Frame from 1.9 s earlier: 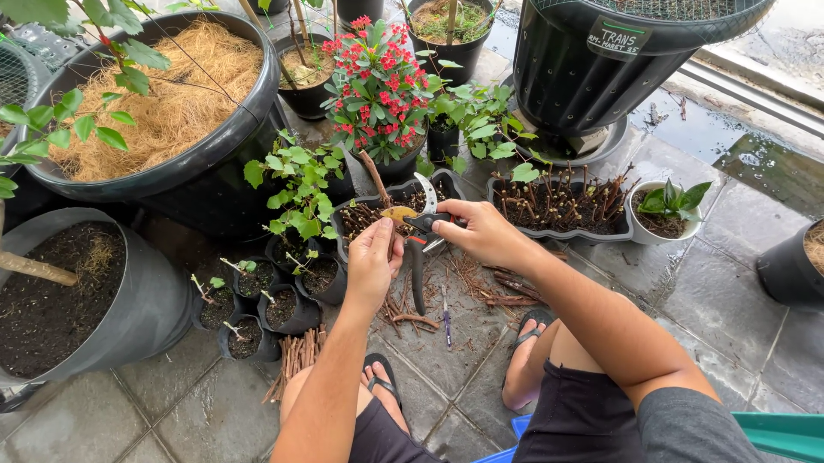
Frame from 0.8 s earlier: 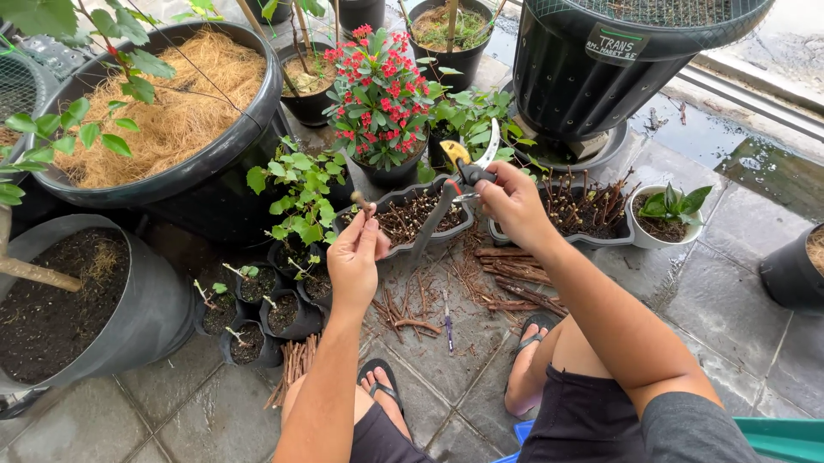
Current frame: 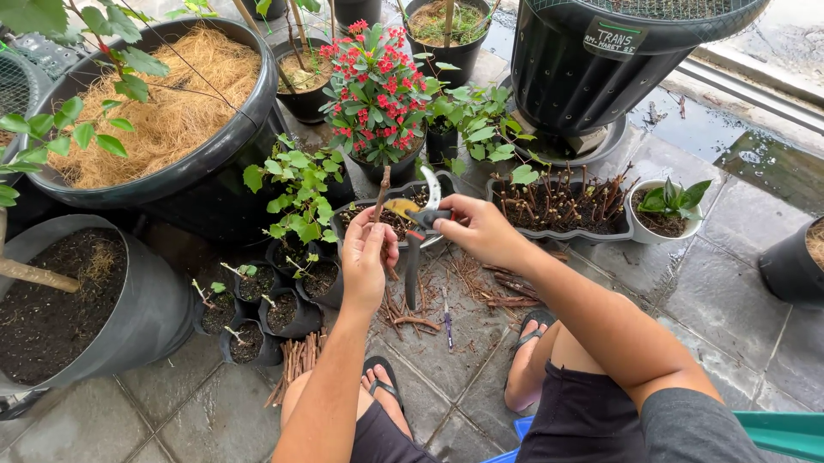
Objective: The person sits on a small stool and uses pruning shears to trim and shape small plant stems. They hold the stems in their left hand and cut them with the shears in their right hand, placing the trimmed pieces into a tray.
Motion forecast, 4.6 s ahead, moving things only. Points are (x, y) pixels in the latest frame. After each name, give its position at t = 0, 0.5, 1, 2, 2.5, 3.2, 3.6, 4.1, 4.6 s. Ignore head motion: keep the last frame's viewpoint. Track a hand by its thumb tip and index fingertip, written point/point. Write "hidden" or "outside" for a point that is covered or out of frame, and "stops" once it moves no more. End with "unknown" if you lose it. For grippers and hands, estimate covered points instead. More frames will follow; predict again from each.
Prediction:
pruning shears with yellow blade: (422, 221) (419, 230) (421, 234) (419, 238) (419, 241) (416, 232) (413, 240) stops
left hand: (377, 226)/(380, 209) (375, 225)/(378, 211) (383, 226)/(382, 214) (377, 228)/(384, 228) (377, 233)/(383, 225) (379, 224)/(376, 244) (375, 229)/(380, 234) (371, 227)/(387, 240) (368, 223)/(377, 258)
right hand: (438, 225)/(432, 216) (435, 233)/(429, 223) (436, 235)/(425, 229) (432, 236)/(421, 235) (431, 239)/(422, 239) (432, 237)/(425, 226) (429, 242)/(417, 234) stops

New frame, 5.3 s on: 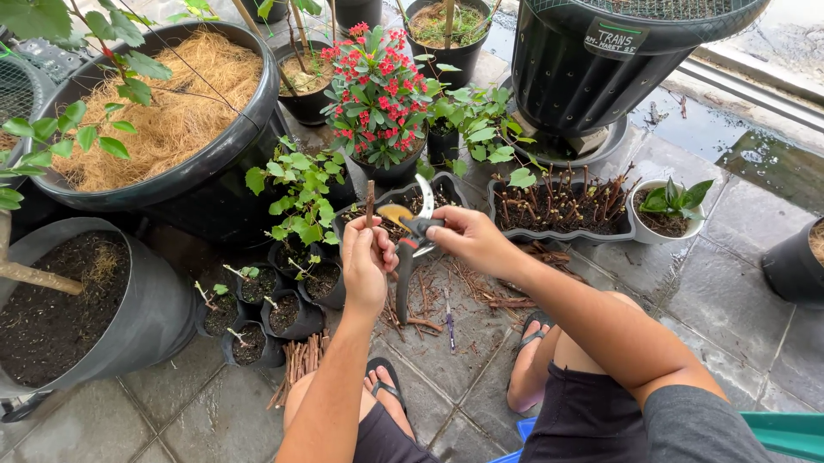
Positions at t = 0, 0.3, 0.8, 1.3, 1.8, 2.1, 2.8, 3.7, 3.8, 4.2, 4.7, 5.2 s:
left hand: (369, 230)/(377, 221) (372, 232)/(389, 218) (372, 229)/(389, 248) (374, 226)/(386, 248) (371, 221)/(386, 248) (366, 223)/(390, 235) (379, 227)/(388, 214) (383, 223)/(382, 210) (381, 221)/(381, 210) (379, 221)/(379, 212) (379, 224)/(380, 222) (382, 224)/(388, 243)
right hand: (432, 231)/(425, 225) (426, 242)/(418, 233) (427, 239)/(419, 232) (426, 240)/(418, 231) (427, 231)/(421, 219) (439, 216)/(431, 223) (445, 223)/(432, 220) (432, 228)/(419, 230) stops

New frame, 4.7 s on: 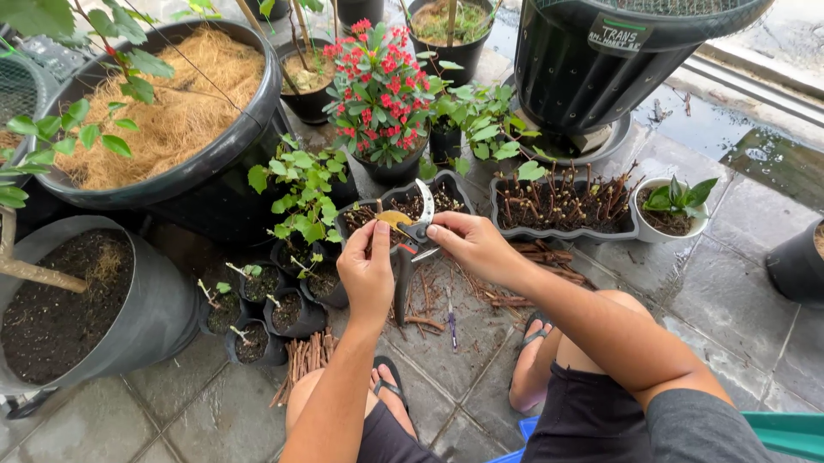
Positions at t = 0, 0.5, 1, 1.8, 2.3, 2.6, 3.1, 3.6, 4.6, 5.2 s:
left hand: (382, 224)/(383, 222) (385, 224)/(391, 244) (378, 229)/(389, 222) (390, 228)/(387, 214) (389, 222)/(387, 219) (389, 224)/(395, 228) (391, 228)/(395, 223) (399, 230)/(403, 232) (387, 234)/(394, 232) (394, 233)/(399, 248)

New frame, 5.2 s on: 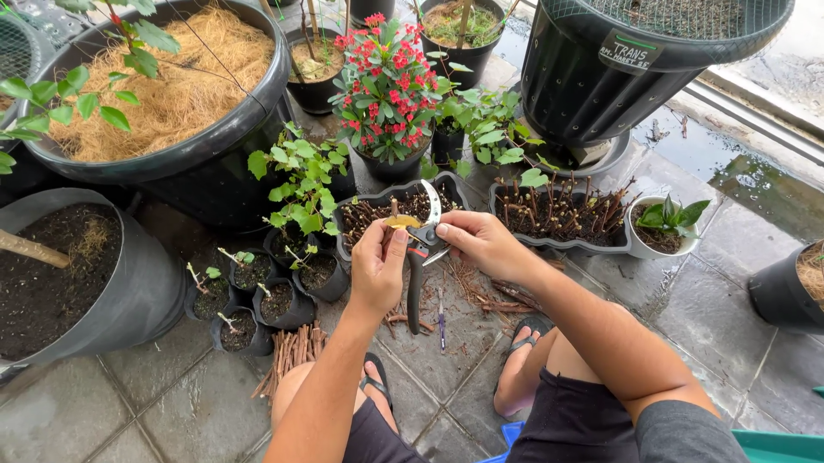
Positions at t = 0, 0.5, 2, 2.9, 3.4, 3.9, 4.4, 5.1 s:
short brown stem cutting: (394, 212) (394, 217) (388, 226) (389, 222) (390, 225) (391, 226) (391, 224) (401, 229)
left hand: (403, 227)/(407, 243) (401, 228)/(398, 255) (387, 237)/(396, 237) (398, 237)/(402, 241) stops
right hand: (442, 227)/(429, 228) (442, 227)/(429, 227) (436, 242)/(422, 250) (439, 239)/(423, 244) (441, 233)/(425, 234) (442, 235)/(427, 239) (441, 229)/(424, 229) (450, 217)/(433, 219)

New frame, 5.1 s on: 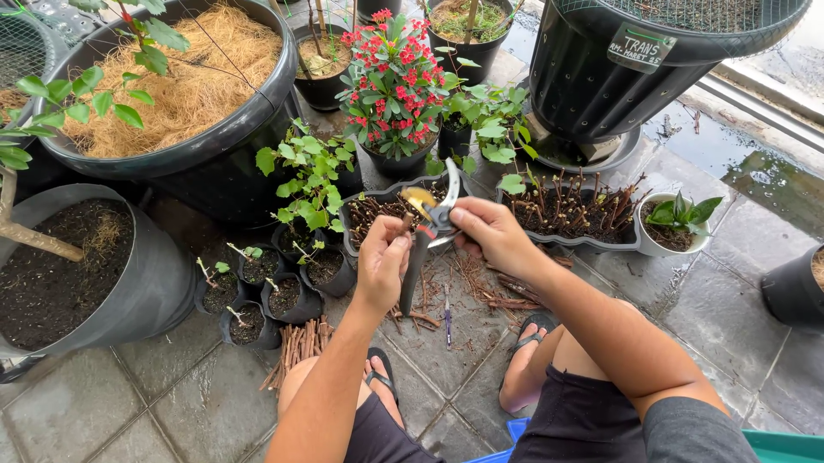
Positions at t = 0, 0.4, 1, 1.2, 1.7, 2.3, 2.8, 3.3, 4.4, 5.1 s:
pruning shears with yellow blade: (435, 220) (429, 234) (427, 235) (426, 232) (426, 231) (425, 232) (425, 235) (425, 232) (460, 191) (430, 225)
short brown stem cutting: (406, 225) (392, 214) (396, 214) (397, 211) (396, 212) (398, 210) (401, 211) (399, 213) (390, 243) (400, 212)
left hand: (403, 235)/(409, 241) (388, 222)/(400, 218) (397, 229)/(414, 217) (395, 226)/(412, 236) (392, 223)/(407, 233) (396, 220)/(406, 224) (397, 223)/(407, 223) (397, 224)/(411, 238) (384, 224)/(394, 220) (396, 225)/(404, 211)
right hand: (454, 213)/(438, 214) (449, 224)/(434, 225) (444, 225)/(431, 227) (446, 222)/(433, 224) (445, 223)/(436, 224) (445, 223)/(432, 226) (443, 226)/(429, 230) (443, 222)/(429, 224) (472, 210)/(464, 198) (445, 221)/(441, 220)

